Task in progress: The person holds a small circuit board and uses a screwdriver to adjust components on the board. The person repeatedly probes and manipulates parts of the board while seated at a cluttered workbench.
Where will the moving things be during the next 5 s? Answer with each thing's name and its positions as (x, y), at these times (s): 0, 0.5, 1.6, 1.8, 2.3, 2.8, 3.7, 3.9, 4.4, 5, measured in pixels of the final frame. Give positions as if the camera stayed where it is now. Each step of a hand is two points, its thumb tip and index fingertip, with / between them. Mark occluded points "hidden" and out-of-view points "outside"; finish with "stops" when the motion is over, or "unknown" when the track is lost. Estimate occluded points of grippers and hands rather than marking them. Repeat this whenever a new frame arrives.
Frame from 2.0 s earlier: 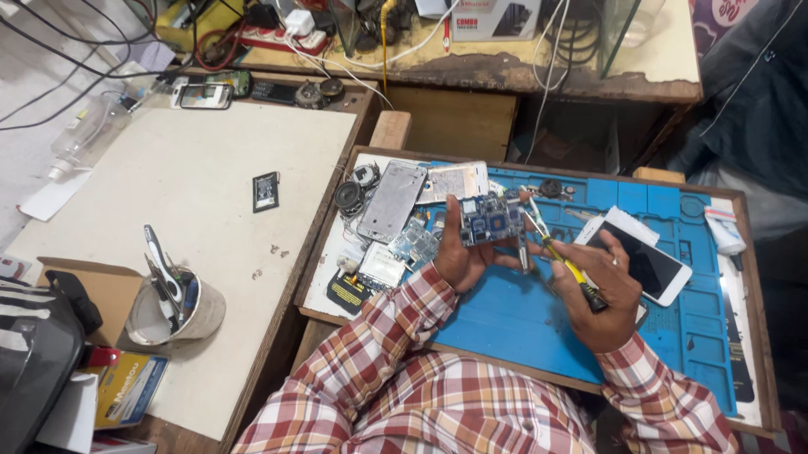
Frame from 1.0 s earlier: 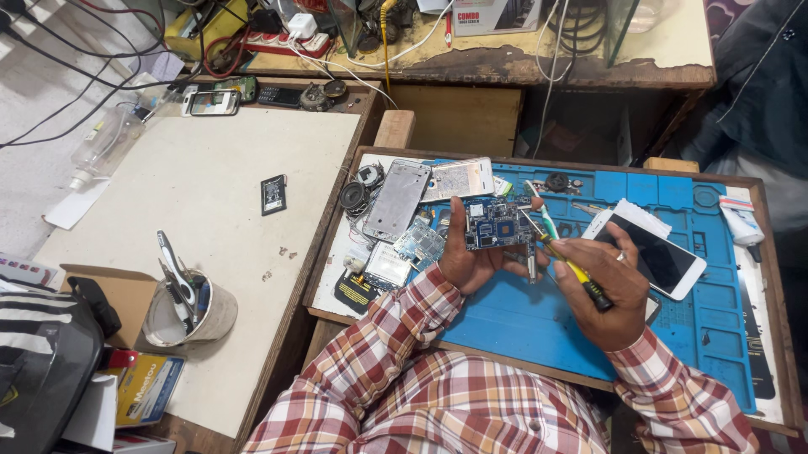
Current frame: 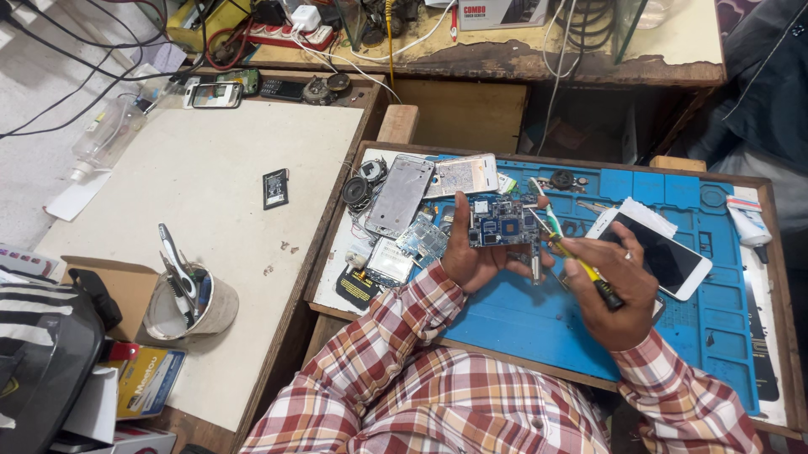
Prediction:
small blue circuit board: (504, 222) (501, 220) (495, 217) (494, 213) (525, 238) (522, 235) (518, 233) (513, 227) (510, 224) (494, 218)
yellow and black screwdriver: (579, 262) (589, 258) (599, 245) (591, 258) (553, 283) (544, 289) (537, 289) (535, 295) (542, 294) (544, 285)
left hand: (454, 193)/(539, 199) (451, 193)/(539, 196) (444, 194)/(533, 192) (442, 189)/(528, 188) (483, 209)/(559, 216) (475, 209)/(554, 213) (472, 208)/(549, 204) (462, 208)/(543, 199) (463, 207)/(545, 199) (445, 200)/(525, 188)
right hand: (571, 264)/(565, 248) (579, 258)/(575, 243) (594, 247)/(589, 232) (581, 258)/(579, 241) (539, 290)/(542, 270) (533, 295)/(534, 276) (528, 298)/(527, 278) (530, 301)/(525, 286) (532, 298)/(526, 281) (537, 292)/(533, 273)

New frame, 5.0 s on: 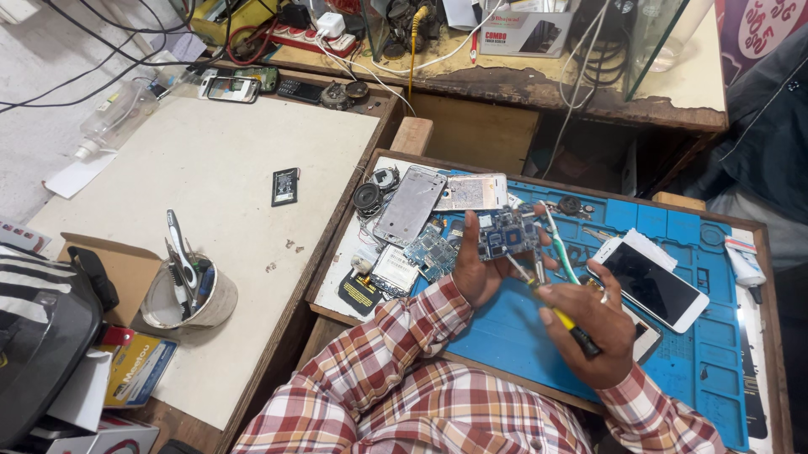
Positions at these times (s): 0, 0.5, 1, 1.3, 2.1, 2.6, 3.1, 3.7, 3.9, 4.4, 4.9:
small blue circuit board: (508, 236) (502, 233) (512, 243) (511, 244) (505, 231) (505, 231) (506, 233) (510, 237) (514, 241) (511, 236) (492, 219)
yellow and black screwdriver: (553, 306) (568, 300) (586, 285) (579, 289) (580, 289) (579, 289) (580, 290) (578, 291) (580, 287) (591, 279) (562, 290)
left hand: (462, 214)/(539, 210) (450, 213)/(535, 209) (461, 212)/(550, 222) (466, 211)/(551, 226) (457, 208)/(538, 211) (458, 208)/(539, 212) (461, 209)/(542, 213) (464, 210)/(542, 214) (469, 211)/(549, 221) (465, 208)/(548, 217) (442, 201)/(521, 196)
right hand: (545, 312)/(543, 293) (558, 305)/(562, 285) (575, 287)/(577, 269) (571, 295)/(573, 276) (570, 294)/(572, 275) (568, 295)/(570, 276) (569, 294)/(573, 275) (567, 296)/(572, 276) (571, 294)/(572, 272) (581, 285)/(585, 265) (555, 298)/(552, 279)

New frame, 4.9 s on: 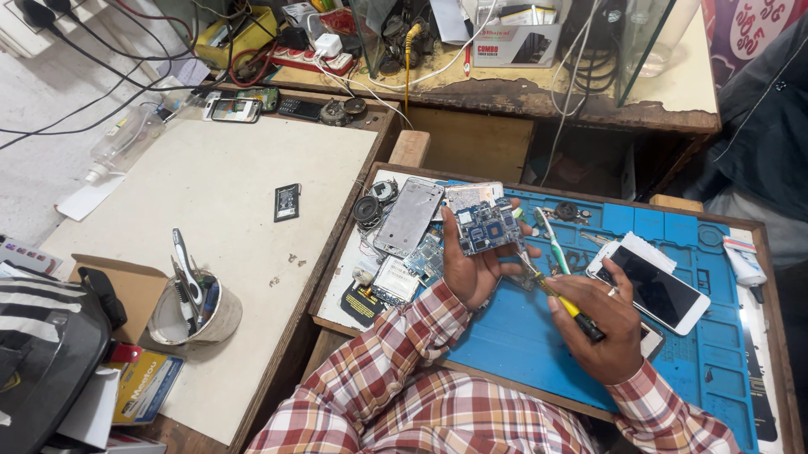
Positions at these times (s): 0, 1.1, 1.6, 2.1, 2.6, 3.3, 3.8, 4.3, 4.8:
small blue circuit board: (487, 227) (484, 225) (486, 226) (482, 222) (474, 217) (484, 224) (482, 222) stops
left hand: (438, 212)/(515, 203) (434, 208)/(512, 203) (436, 208)/(515, 203) (432, 207)/(510, 199) (425, 205)/(500, 194) (437, 206)/(514, 204) (434, 205)/(511, 201) (425, 205)/(500, 194) (429, 205)/(508, 199)

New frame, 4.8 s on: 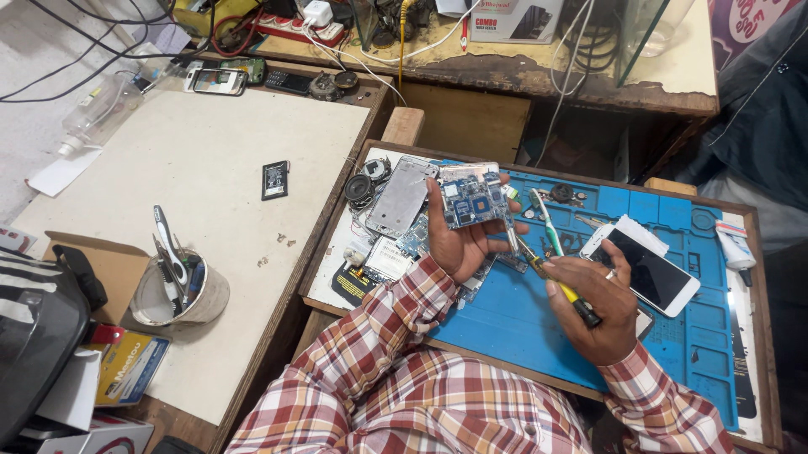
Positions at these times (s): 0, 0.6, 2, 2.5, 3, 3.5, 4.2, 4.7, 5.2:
small blue circuit board: (473, 199) (469, 197) (522, 242) (521, 239) (520, 239) (521, 238) (522, 239) (509, 228) (506, 231)
yellow and black screwdriver: (558, 284) (556, 284) (535, 287) (535, 291) (534, 292) (532, 291) (535, 292) (556, 291) (575, 274)
left hand: (425, 183)/(506, 178) (418, 181)/(499, 174) (485, 205)/(553, 226) (480, 208)/(544, 214) (481, 208)/(546, 217) (479, 206)/(546, 215) (481, 211)/(547, 220) (464, 198)/(543, 209) (460, 197)/(538, 209)
right hand: (551, 287)/(547, 272) (550, 289)/(546, 276) (528, 298)/(529, 280) (527, 299)/(525, 280) (529, 301)/(525, 283) (527, 300)/(522, 282) (529, 301)/(525, 283) (547, 294)/(545, 277) (564, 283)/(567, 263)

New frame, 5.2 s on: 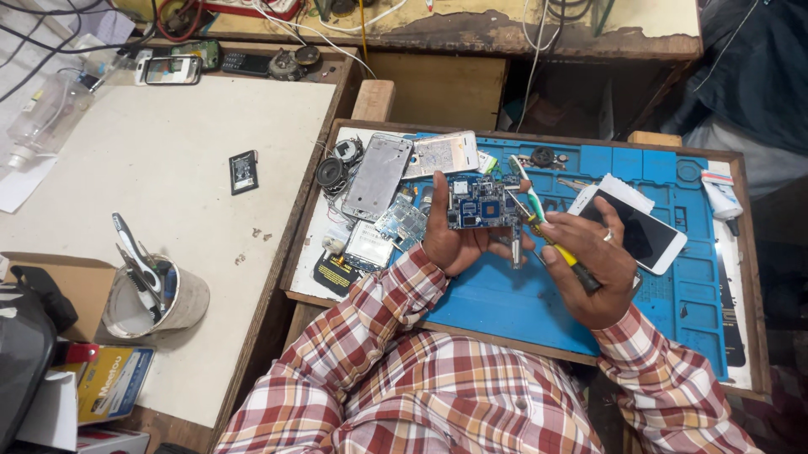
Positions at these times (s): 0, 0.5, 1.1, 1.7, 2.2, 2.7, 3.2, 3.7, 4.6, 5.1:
small blue circuit board: (484, 204) (474, 192) (496, 210) (500, 211) (497, 207) (481, 195) (485, 204) (471, 190) (461, 180) (461, 178)
yellow and black screwdriver: (555, 243) (557, 243) (515, 260) (513, 259) (519, 263) (542, 251) (562, 238) (592, 222) (557, 247) (555, 246)
left hand: (432, 174)/(516, 177) (423, 168)/(512, 168) (446, 176)/(528, 177) (456, 182)/(528, 179) (451, 182)/(525, 173) (427, 170)/(510, 162) (435, 174)/(515, 170) (416, 168)/(504, 163) (409, 170)/(486, 151) (410, 174)/(485, 147)
right hand: (545, 253)/(546, 233) (551, 249)/(550, 232) (504, 269)/(503, 248) (505, 266)/(502, 248) (512, 269)/(508, 255) (536, 259)/(533, 242) (554, 241)/(553, 224) (586, 223)/(583, 205) (545, 252)/(546, 232) (544, 254)/(544, 231)

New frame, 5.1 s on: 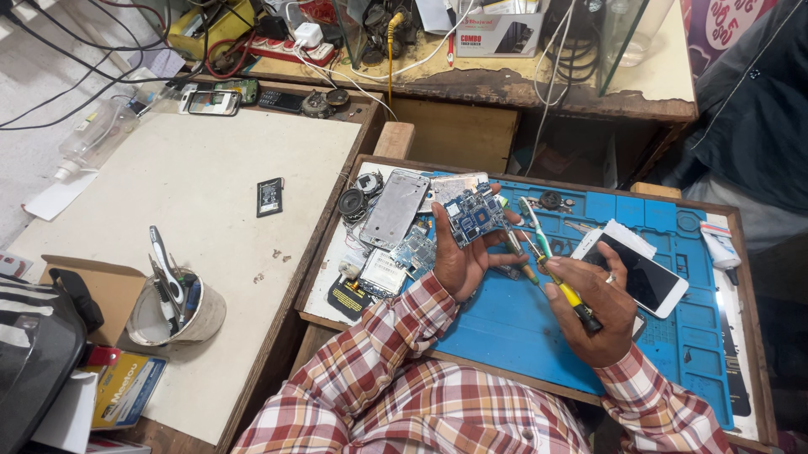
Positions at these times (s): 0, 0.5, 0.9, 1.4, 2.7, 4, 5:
small blue circuit board: (475, 214) (473, 216) (472, 216) (467, 214) (462, 209) (454, 204) (498, 230)
yellow and black screwdriver: (562, 282) (550, 291) (546, 290) (553, 286) (554, 287) (552, 287) (545, 288)
left hand: (428, 208)/(498, 189) (423, 207)/(502, 193) (422, 207)/(503, 196) (416, 203)/(500, 194) (412, 196)/(497, 193) (406, 195)/(486, 184) (455, 204)/(535, 220)
right hand: (551, 290)/(552, 268) (542, 296)/(538, 281) (538, 296)/(533, 282) (544, 290)/(540, 273) (546, 292)/(540, 277) (544, 291)/(539, 274) (537, 299)/(539, 274)

